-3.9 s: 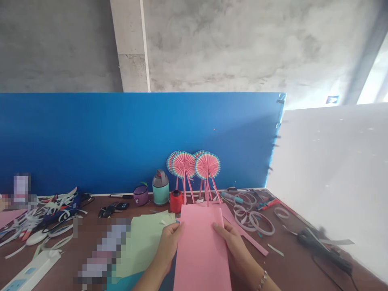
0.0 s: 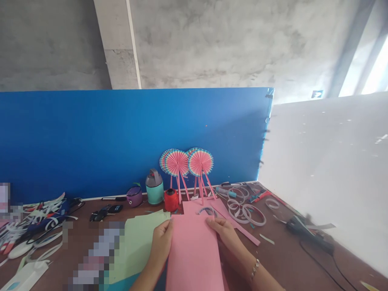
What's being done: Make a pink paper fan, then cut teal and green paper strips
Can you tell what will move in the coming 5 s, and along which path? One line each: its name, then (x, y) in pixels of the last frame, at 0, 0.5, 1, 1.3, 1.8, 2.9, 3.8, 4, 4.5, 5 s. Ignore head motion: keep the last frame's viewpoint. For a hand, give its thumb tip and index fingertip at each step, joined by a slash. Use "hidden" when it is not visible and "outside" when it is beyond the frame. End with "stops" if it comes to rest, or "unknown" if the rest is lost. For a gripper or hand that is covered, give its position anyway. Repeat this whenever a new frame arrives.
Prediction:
pink paper sheets: (194, 252) (194, 252) (193, 254) (195, 253) (193, 250) (193, 232) (186, 221) (182, 216) (181, 216) (191, 223)
left hand: (176, 219)/(176, 234) (173, 217)/(176, 232) (172, 218)/(169, 233) (171, 217)/(169, 232) (170, 215)/(173, 225) (180, 222)/(179, 233) (172, 218)/(172, 230) (168, 216)/(169, 227) (168, 217)/(172, 222) (174, 218)/(179, 228)
right hand: (208, 219)/(208, 230) (205, 224)/(208, 236) (202, 225)/(206, 236) (203, 224)/(211, 235) (203, 227)/(212, 236) (207, 221)/(203, 225) (202, 228)/(210, 236) (201, 231)/(209, 238) (204, 225)/(208, 233) (206, 222)/(206, 227)

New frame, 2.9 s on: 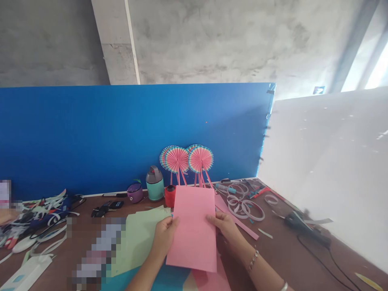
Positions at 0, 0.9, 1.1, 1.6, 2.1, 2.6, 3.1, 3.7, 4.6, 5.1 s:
pink paper sheets: (193, 227) (187, 216) (182, 212) (181, 212) (191, 218) (199, 237) (199, 266) (201, 274) (196, 252) (203, 256)
left hand: (180, 217)/(179, 228) (172, 213)/(172, 225) (168, 212)/(170, 222) (169, 212)/(172, 218) (174, 214)/(180, 223) (170, 210)/(181, 218) (187, 233)/(186, 234) (195, 239)/(192, 245) (178, 219)/(174, 228) (187, 231)/(180, 240)
right hand: (207, 216)/(203, 220) (203, 223)/(210, 230) (201, 226)/(209, 233) (204, 220)/(208, 228) (206, 217)/(206, 222) (210, 218)/(211, 224) (207, 252)/(217, 254) (197, 246)/(203, 255) (214, 215)/(218, 222) (214, 215)/(220, 222)

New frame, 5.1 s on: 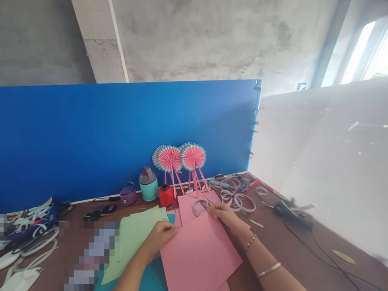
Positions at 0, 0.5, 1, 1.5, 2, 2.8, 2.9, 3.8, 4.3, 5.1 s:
pink paper sheets: (199, 251) (198, 241) (200, 240) (193, 242) (187, 221) (187, 230) (187, 225) (187, 240) (182, 239) (177, 227)
left hand: (182, 229)/(176, 238) (173, 216)/(172, 227) (174, 217)/(171, 227) (168, 212)/(166, 225) (165, 209)/(169, 215) (171, 218)/(167, 215) (169, 215)/(163, 210) (175, 225)/(173, 215) (166, 220)/(169, 225) (150, 207)/(156, 199)
right hand: (208, 210)/(214, 216) (213, 202)/(217, 209) unknown

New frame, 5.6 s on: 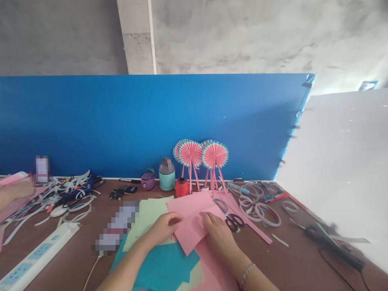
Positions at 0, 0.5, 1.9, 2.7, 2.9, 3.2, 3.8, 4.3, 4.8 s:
pink paper sheets: (194, 219) (195, 224) (197, 214) (198, 235) (194, 240) (194, 242) (198, 247) (195, 252) (196, 255)
left hand: (178, 228)/(185, 222) (177, 229)/(185, 222) (186, 246)/(195, 238) (178, 236)/(180, 211) (173, 225)/(176, 207) (175, 220)/(175, 208) (174, 220)/(175, 207) (175, 221)/(176, 214) (174, 224)/(177, 218)
right hand: (214, 230)/(200, 217) (213, 254)/(189, 245) unknown

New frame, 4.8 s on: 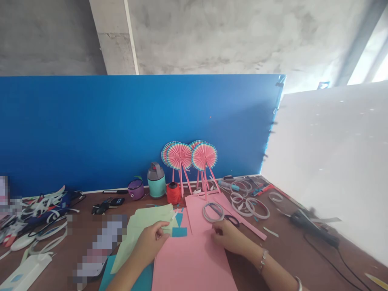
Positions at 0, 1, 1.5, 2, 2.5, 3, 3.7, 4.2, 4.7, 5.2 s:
teal paper square: (179, 226) (179, 226) (177, 230) (182, 213) (173, 210) (149, 207) (160, 211) (161, 212) (176, 237) (169, 217)
black-handled scissors: (231, 220) (231, 220) (231, 220) (231, 220) (231, 220) (225, 222) (227, 215) (235, 205) (205, 201) (199, 203)
left hand: (167, 233)/(169, 226) (184, 258)/(188, 234) (183, 265)/(182, 238) (182, 259)/(177, 231) (172, 227)/(172, 216) (151, 212)/(151, 207) (156, 215)/(158, 208) (157, 215)/(159, 208) (167, 228)/(173, 218) (164, 219)/(167, 212)
right hand: (218, 237)/(222, 237) (207, 238)/(195, 227) (190, 231)/(188, 231) (204, 199)/(204, 203) (198, 201)/(200, 195) (234, 219)/(229, 215) (240, 220)/(232, 217) (246, 208)/(238, 207) (199, 205)/(200, 197) (196, 203)/(199, 196)

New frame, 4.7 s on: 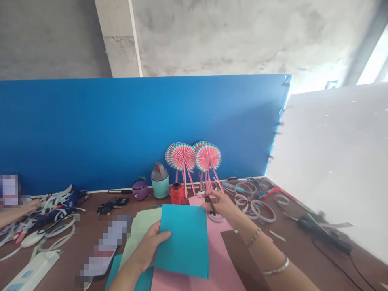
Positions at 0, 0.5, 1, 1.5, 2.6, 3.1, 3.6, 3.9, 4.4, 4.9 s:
teal paper square: (183, 239) (176, 218) (166, 215) stops
black-handled scissors: (210, 203) (204, 205) (205, 226) (200, 237) stops
left hand: (172, 229)/(177, 219) (168, 220)/(171, 213) (152, 212)/(152, 213) stops
right hand: (204, 206)/(205, 199) (200, 205)/(203, 197) (198, 226)/(201, 229) (191, 241)/(196, 239) stops

